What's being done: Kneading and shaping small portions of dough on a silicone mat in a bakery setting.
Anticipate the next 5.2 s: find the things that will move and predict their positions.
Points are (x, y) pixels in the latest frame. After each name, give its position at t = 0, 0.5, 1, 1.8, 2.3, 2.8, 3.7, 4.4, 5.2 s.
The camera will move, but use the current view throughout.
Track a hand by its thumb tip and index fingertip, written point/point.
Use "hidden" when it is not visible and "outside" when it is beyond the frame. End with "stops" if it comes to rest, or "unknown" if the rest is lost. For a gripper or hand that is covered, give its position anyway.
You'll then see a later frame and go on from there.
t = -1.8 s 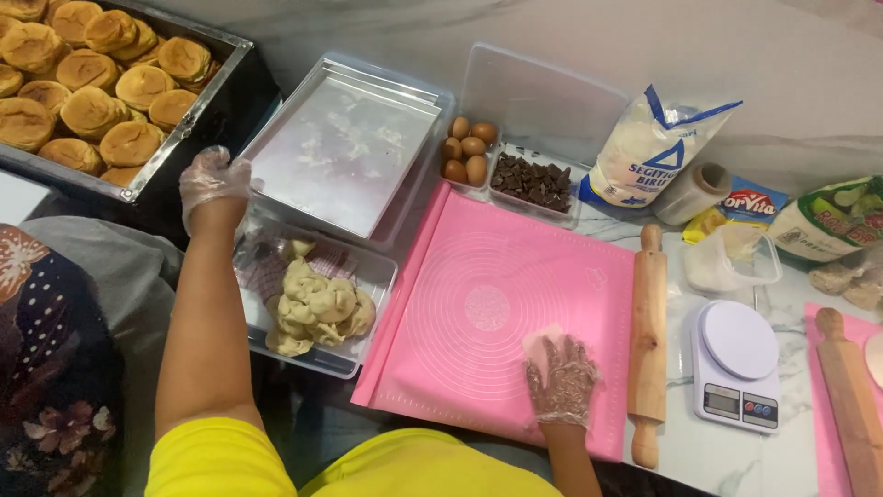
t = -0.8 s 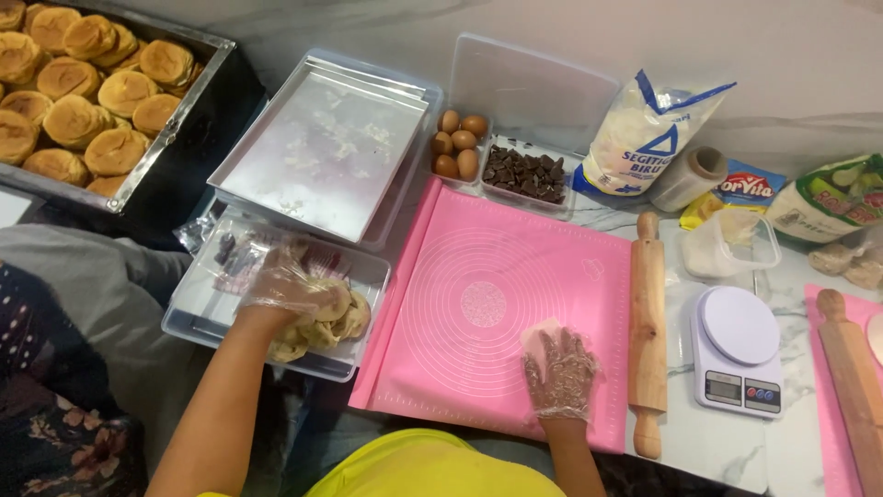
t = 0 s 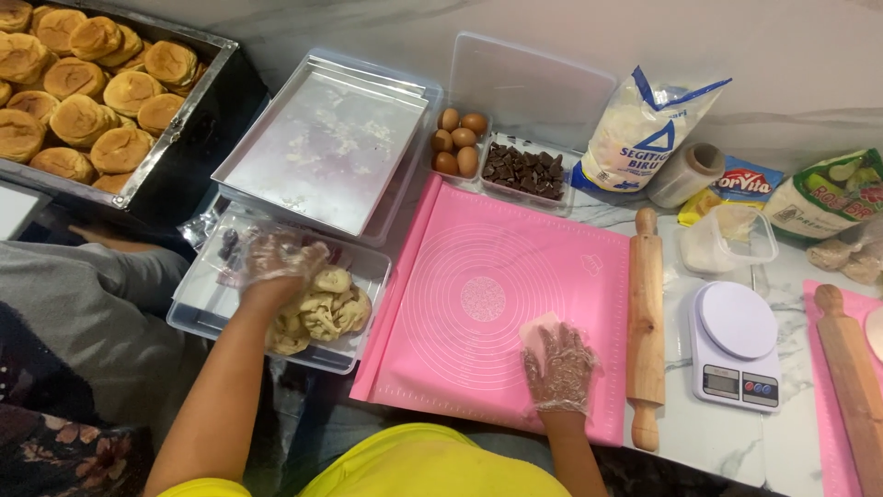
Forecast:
clear rectangular plastic tub: (280, 289) (281, 292) (282, 292) (282, 290) (281, 290) (281, 294) (377, 350) (489, 336) (482, 332)
clump of pale dough pieces: (317, 304) (320, 303) (322, 302) (323, 294) (324, 293) (319, 298) (418, 350) (533, 344) (495, 330)
left hand: (308, 259)/(298, 262) (346, 279)/(291, 258) (342, 283)/(314, 260) (359, 317)/(307, 254) (328, 306)/(315, 265) (323, 309)/(310, 282) (409, 317)/(408, 345) (566, 361)/(554, 299) (482, 390)/(488, 318)
right hand: (526, 350)/(542, 325) (528, 351)/(544, 327) (528, 351)/(543, 326) (527, 352)/(543, 327) (526, 352)/(542, 327) (528, 352)/(543, 327) (533, 404)/(530, 343) (579, 361)/(581, 345) (474, 382)/(490, 306)

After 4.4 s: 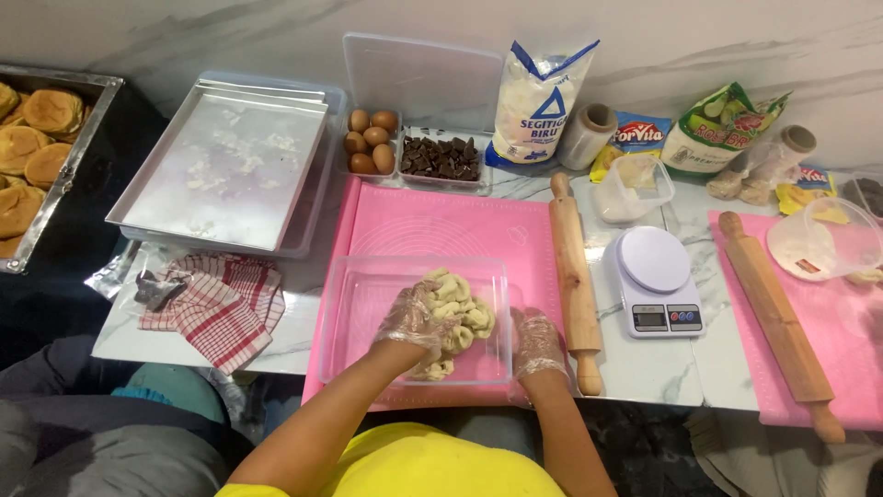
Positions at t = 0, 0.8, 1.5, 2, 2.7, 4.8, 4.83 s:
clump of pale dough pieces: (453, 318) (431, 315) (428, 319) (439, 314) stops
left hand: (480, 325)/(465, 271) (428, 375)/(425, 305) (417, 325)/(429, 305) (483, 385)/(490, 372) (493, 394)/(489, 351) (490, 377)/(498, 350) (484, 363)/(489, 353)
right hand: (514, 327)/(516, 312) (418, 369)/(421, 293) (428, 345)/(434, 287) (550, 285)/(532, 241) (537, 315)/(570, 261) (433, 297)/(461, 251) (432, 300)/(460, 252)

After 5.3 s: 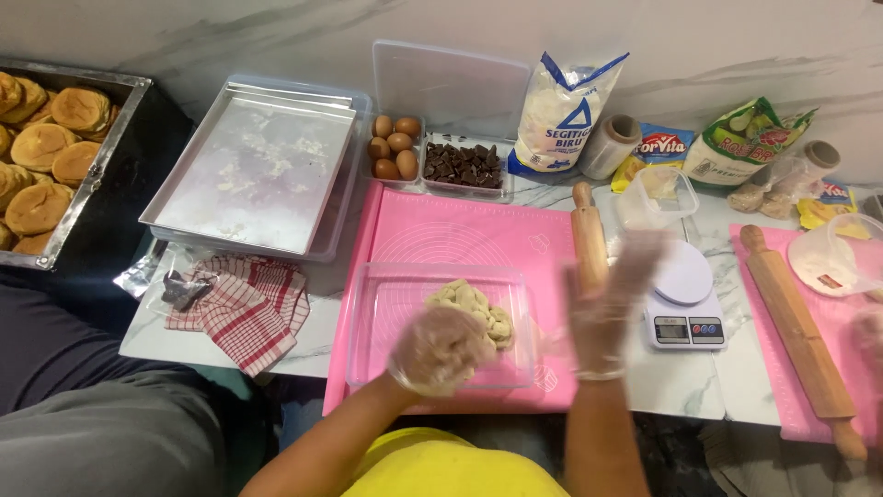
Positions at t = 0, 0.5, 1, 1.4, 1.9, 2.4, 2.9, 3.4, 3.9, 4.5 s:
left hand: (477, 353)/(481, 324) (447, 288)/(415, 246) (392, 287)/(386, 245) (374, 299)/(392, 255) (330, 304)/(356, 252) (329, 296)/(378, 255) (349, 310)/(400, 286) (468, 382)/(483, 378) (465, 381)/(476, 373) (463, 368)/(476, 361)
right hand: (561, 262)/(620, 216) (452, 409)/(449, 336) (406, 422)/(396, 419) (413, 362)/(414, 346) (415, 397)/(407, 388) (401, 418)/(398, 418) (501, 385)/(495, 373) (522, 393)/(521, 364) (536, 400)/(533, 374) (588, 382)/(582, 367)

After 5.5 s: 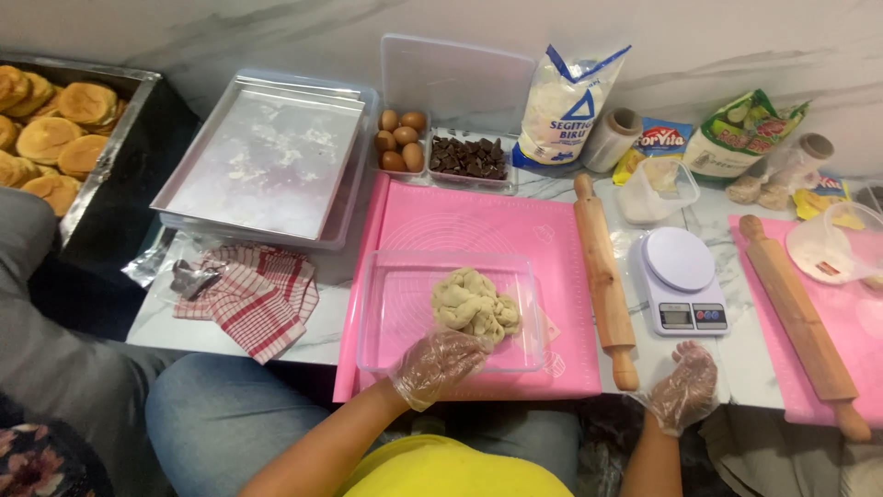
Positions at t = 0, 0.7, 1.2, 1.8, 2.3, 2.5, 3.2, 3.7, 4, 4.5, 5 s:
left hand: (475, 364)/(485, 345) (489, 371)/(496, 363) (488, 373)/(494, 365) (493, 372)/(497, 367) (480, 356)/(485, 348) (467, 344)/(470, 316) (452, 336)/(466, 282) (477, 342)/(478, 260) (474, 332)/(483, 268) (483, 321)/(472, 303) (471, 343)/(473, 307)
right hand: (696, 349)/(691, 344) (674, 338)/(668, 364) (669, 336)/(664, 367) (660, 328)/(661, 371) (686, 329)/(670, 309) (683, 330)/(673, 327) (517, 303)/(522, 267) (467, 324)/(473, 273) (479, 318)/(475, 285) (476, 326)/(483, 276) (477, 334)/(480, 299)

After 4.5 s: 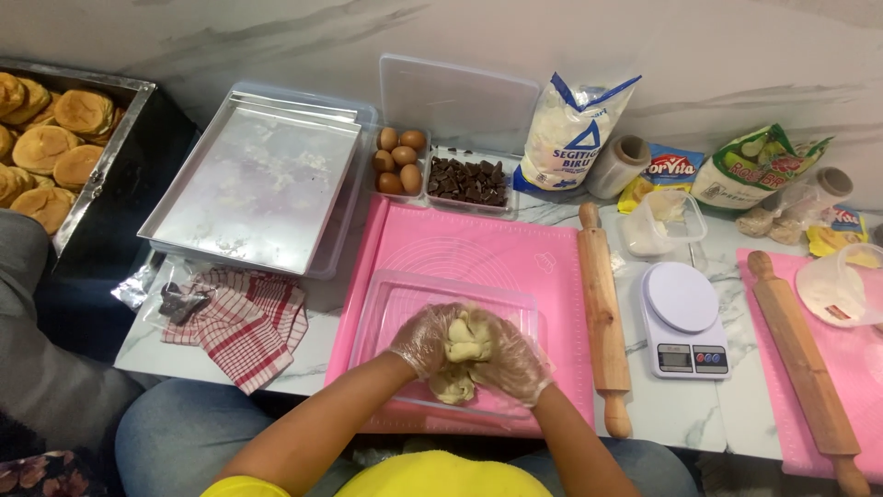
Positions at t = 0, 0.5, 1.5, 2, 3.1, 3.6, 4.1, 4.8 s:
clump of pale dough pieces: (462, 351) (465, 352) (454, 354) (459, 346) (462, 338) (472, 329) stops
left hand: (473, 356)/(463, 335) (458, 381)/(463, 341) (458, 373)/(458, 333) (454, 385)/(457, 312) (459, 347)/(454, 314) (460, 359)/(464, 293) (457, 370)/(462, 313) (463, 339)/(460, 313)
right hand: (465, 361)/(475, 310) (465, 373)/(470, 335) (461, 354)/(476, 347) (463, 379)/(474, 304) (467, 361)/(478, 310) (485, 338)/(492, 301) (475, 374)/(480, 298) (472, 350)/(478, 318)

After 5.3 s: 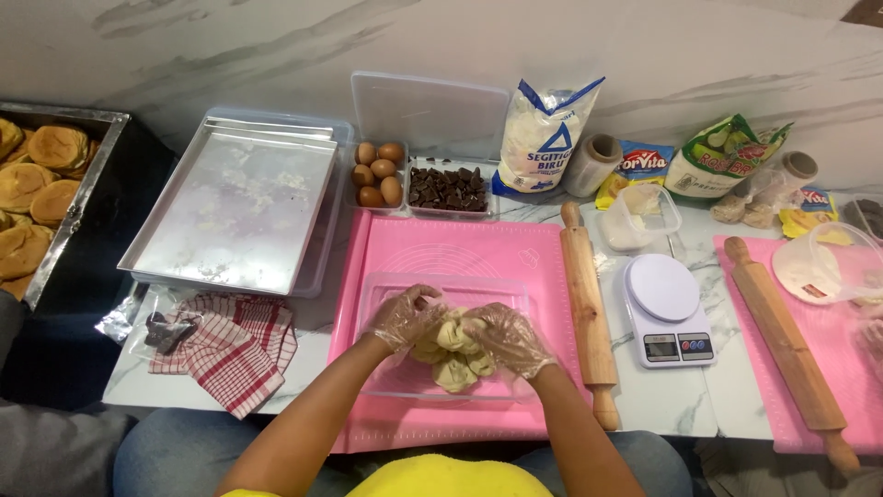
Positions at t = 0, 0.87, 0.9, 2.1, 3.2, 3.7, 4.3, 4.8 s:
left hand: (442, 316)/(439, 294) (444, 377)/(440, 348) (443, 377)/(441, 347) (446, 403)/(455, 321) (454, 351)/(448, 331) stops
right hand: (474, 331)/(473, 319) (453, 381)/(461, 346) (452, 379)/(461, 345) (465, 381)/(474, 316) (462, 358)/(463, 332) (467, 358)/(462, 327) stops

